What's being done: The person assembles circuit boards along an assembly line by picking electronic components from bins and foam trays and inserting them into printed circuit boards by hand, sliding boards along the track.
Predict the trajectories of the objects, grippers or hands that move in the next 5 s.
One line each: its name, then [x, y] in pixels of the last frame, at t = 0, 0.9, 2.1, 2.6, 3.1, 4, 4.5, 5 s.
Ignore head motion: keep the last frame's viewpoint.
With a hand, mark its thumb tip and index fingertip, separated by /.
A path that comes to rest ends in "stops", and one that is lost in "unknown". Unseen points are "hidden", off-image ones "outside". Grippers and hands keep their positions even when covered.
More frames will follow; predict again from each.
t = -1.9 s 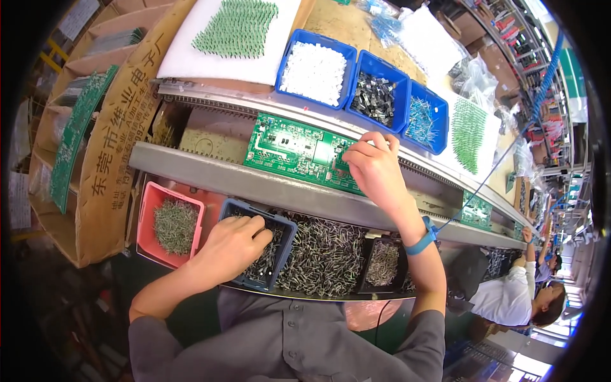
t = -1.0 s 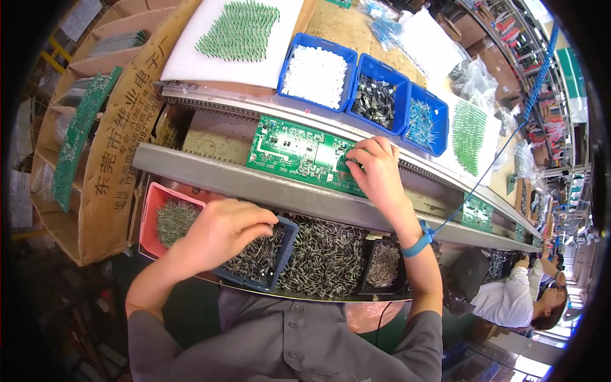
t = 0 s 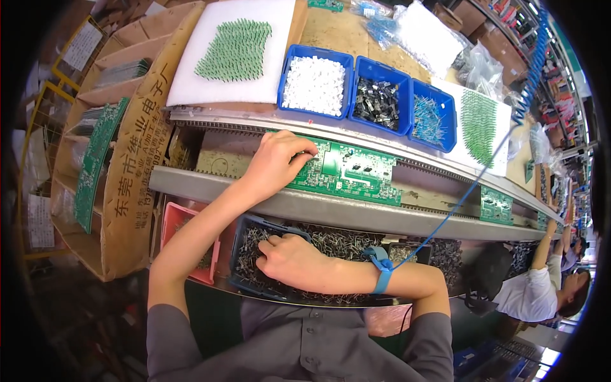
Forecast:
left hand: [308, 157]/[311, 152] [306, 158]/[311, 154] [303, 166]/[310, 161] [299, 213]/[309, 191] unknown
right hand: [273, 269]/[273, 262] [290, 274]/[275, 261] [388, 175]/[389, 169] [387, 174]/[388, 169] [387, 176]/[383, 172] [395, 276]/[397, 266] [407, 271]/[405, 263] [414, 278]/[411, 274]

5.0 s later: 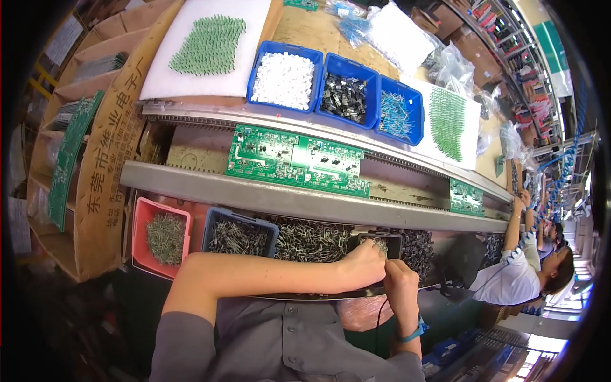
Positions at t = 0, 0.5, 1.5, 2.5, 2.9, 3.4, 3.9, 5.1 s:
left hand: [368, 269]/[365, 266] [369, 268]/[366, 263] [374, 275]/[371, 270] [370, 275]/[370, 269] [257, 174]/[259, 170] [243, 169]/[246, 165] [230, 179]/[240, 167] [293, 191]/[291, 189]
right hand: [386, 269]/[383, 265] [396, 265]/[388, 253] [335, 183]/[331, 180] [389, 255]/[389, 250] [374, 268]/[373, 263] [378, 265]/[375, 261] [382, 257]/[381, 254] [327, 205]/[324, 200]

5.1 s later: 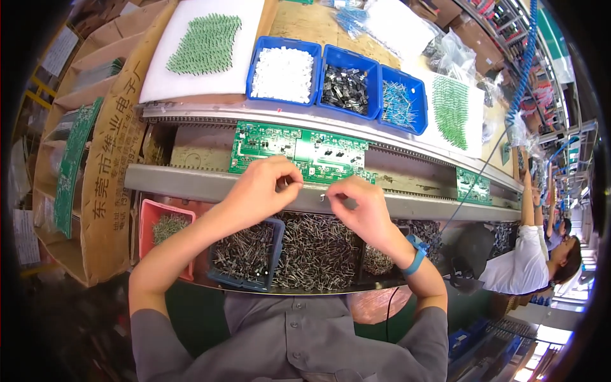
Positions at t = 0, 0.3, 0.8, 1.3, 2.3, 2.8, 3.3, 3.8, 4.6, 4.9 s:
small silver metal terminal: [324, 196] [330, 172] [326, 174] hidden hidden hidden hidden hidden hidden hidden
small black leaded component: hidden hidden hidden hidden hidden hidden [370, 194] [297, 161] [295, 163] [293, 165]
left hand: [297, 186]/[295, 184] [289, 179]/[288, 175] [317, 192]/[317, 186] [323, 195]/[323, 189] [256, 165]/[259, 161] [253, 170]/[258, 164] [223, 196]/[235, 176] [174, 251]/[170, 233] [170, 240]/[169, 233] [171, 239]/[170, 233]
right hand: [332, 199]/[330, 193] [338, 177]/[333, 171] [336, 177]/[330, 173] [341, 186]/[331, 176] [420, 252]/[424, 240] [426, 248]/[428, 243] [375, 199]/[374, 192] [303, 165]/[298, 160] [300, 168]/[297, 163] [298, 166]/[296, 164]

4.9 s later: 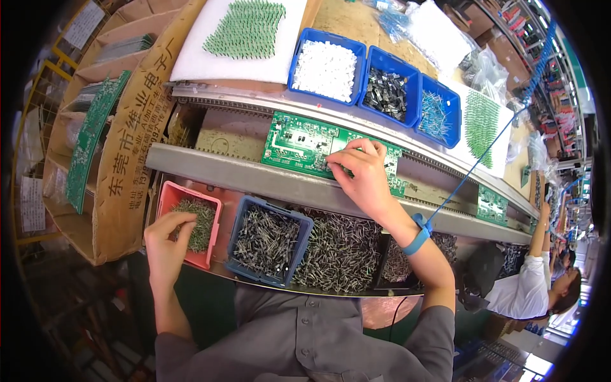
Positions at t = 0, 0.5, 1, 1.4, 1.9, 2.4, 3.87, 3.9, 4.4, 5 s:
small thin leaded diode: [197, 220] [271, 176] [313, 161] [313, 162] [315, 162] [316, 162] hidden hidden hidden hidden
left hand: [190, 224]/[190, 218] [261, 180]/[265, 171] [307, 161]/[306, 159] [307, 162]/[307, 160] [310, 165]/[308, 163] [307, 168]/[308, 163] [181, 223]/[181, 219] [180, 223]/[181, 218] [183, 226]/[182, 224] [174, 223]/[175, 220]
right hand: [331, 164]/[330, 162] [339, 172]/[334, 162] [431, 270]/[438, 257] [427, 266]/[430, 258] [429, 261]/[429, 258] [429, 263]/[429, 260] [399, 186]/[398, 177] stops

